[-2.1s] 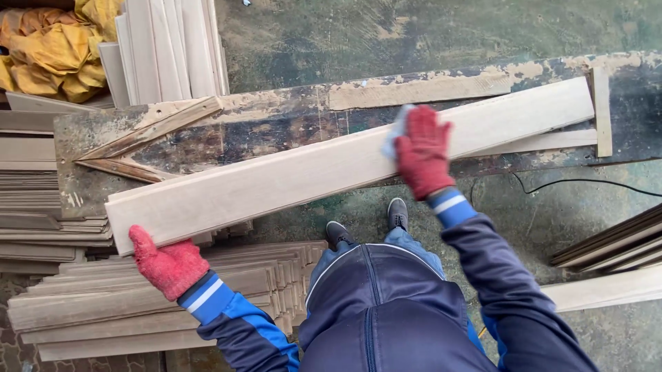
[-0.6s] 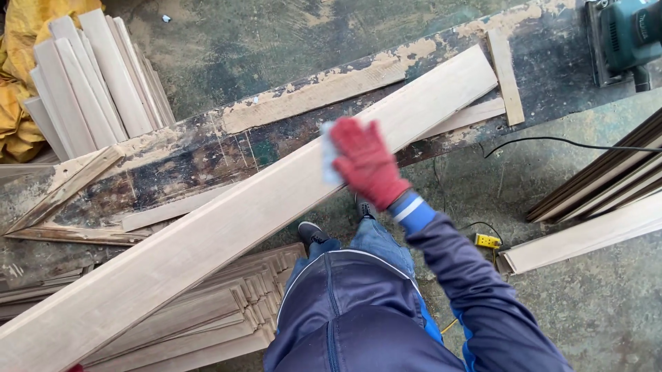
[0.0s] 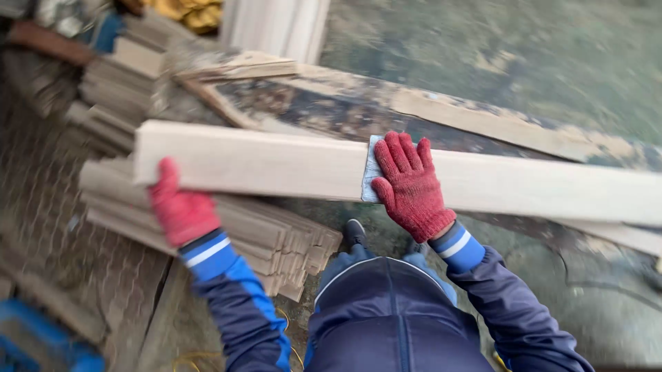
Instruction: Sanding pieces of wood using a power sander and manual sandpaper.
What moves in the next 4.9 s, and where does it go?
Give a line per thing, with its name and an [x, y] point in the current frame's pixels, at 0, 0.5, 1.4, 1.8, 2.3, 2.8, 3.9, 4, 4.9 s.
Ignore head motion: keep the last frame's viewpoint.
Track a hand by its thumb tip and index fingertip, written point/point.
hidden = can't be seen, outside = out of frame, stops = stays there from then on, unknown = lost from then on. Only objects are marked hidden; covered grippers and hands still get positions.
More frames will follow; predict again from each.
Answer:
long pale wooden plank: [434, 178] [326, 173] [365, 183] [385, 177] [379, 175] [379, 171] [335, 134] [342, 135] [341, 147]
blue-grey sandpaper piece: [375, 168] [149, 146] [213, 152] [234, 149] [396, 181] [272, 165] [333, 149] [377, 156] [524, 189]
left hand: [166, 162]/[159, 153] [119, 191]/[155, 144] [178, 154]/[196, 146] [165, 149]/[187, 139] [147, 143]/[170, 135] [138, 131]/[162, 123] [309, 155]/[307, 129] [307, 150]/[301, 128] [270, 130]/[259, 133]
right hand: [373, 181]/[380, 144] [153, 168]/[146, 122] [206, 174]/[213, 132] [225, 161]/[231, 119] [378, 190]/[399, 153] [265, 186]/[269, 139] [355, 152]/[345, 129] [392, 159]/[385, 137] [509, 196]/[528, 170]

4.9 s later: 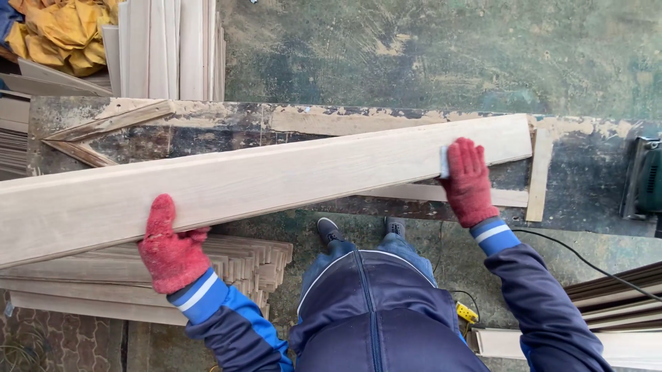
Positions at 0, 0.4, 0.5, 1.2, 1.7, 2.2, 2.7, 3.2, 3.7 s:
long pale wooden plank: [253, 184] [252, 186] [251, 184] [260, 195] [287, 198] [313, 202] [300, 209] [307, 219] [306, 211]
blue-grey sandpaper piece: [447, 162] [365, 179] [434, 162] [328, 170] [481, 137] [341, 194] [386, 182] [449, 163] [419, 190]
left hand: [163, 200]/[158, 203] [146, 214]/[153, 213] [147, 209]/[155, 208] [173, 214]/[168, 211] [163, 238]/[160, 229] [219, 220]/[209, 215] [203, 232]/[194, 226] [174, 267]/[160, 254] [162, 258]/[145, 248]
right hand: [438, 170]/[443, 145] [376, 179]/[363, 161] [444, 169]/[433, 152] [329, 189]/[329, 148] [469, 143]/[478, 126] [336, 209]/[334, 169] [382, 195]/[385, 161] [452, 173]/[456, 145] [425, 212]/[424, 177]

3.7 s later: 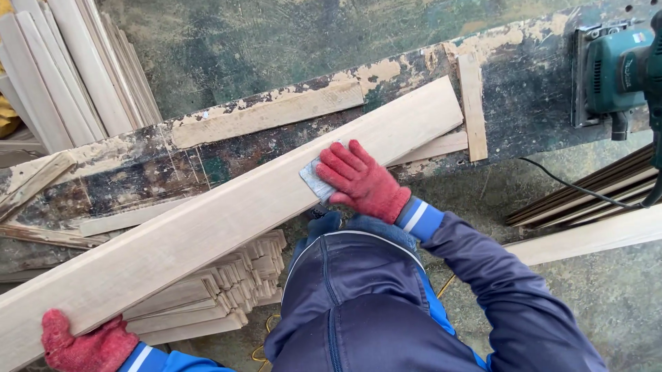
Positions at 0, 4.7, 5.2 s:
blue-grey sandpaper piece: [319, 180] [405, 114] [462, 79]
right hand: [331, 200]/[320, 164] [401, 128]/[405, 124] [461, 81]/[464, 80]

